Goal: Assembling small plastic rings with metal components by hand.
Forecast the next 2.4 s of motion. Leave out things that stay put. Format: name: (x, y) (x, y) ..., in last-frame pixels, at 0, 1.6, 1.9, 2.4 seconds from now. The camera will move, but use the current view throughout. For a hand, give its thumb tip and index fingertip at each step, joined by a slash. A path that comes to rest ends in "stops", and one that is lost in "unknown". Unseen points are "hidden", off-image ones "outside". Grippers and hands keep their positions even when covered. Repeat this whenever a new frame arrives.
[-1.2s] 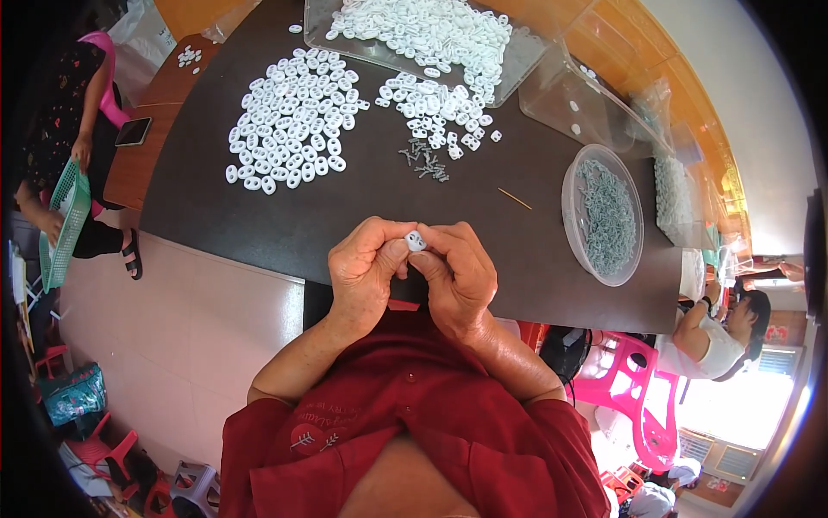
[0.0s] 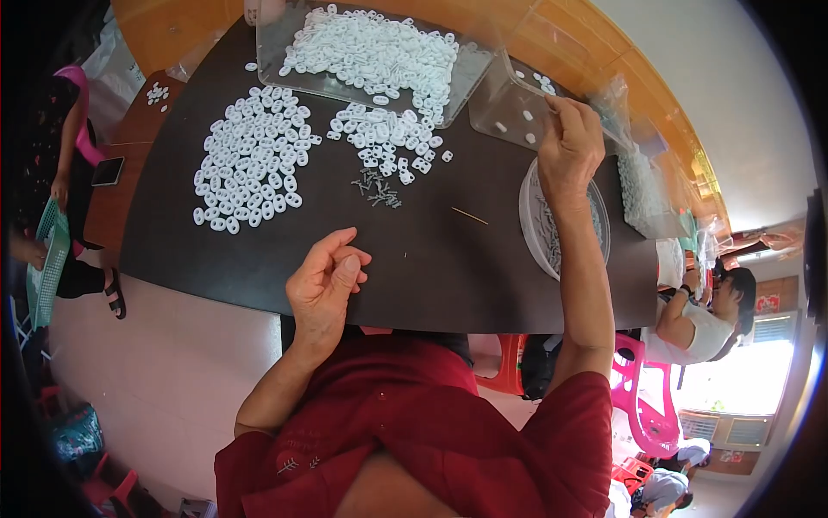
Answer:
left hand: (356, 258)/(354, 231) (352, 239)/(355, 238) (348, 239)/(349, 229) (347, 234)/(350, 223)
right hand: (549, 116)/(547, 99) (415, 200)/(406, 192) (416, 206)/(412, 198) (404, 203)/(408, 200)

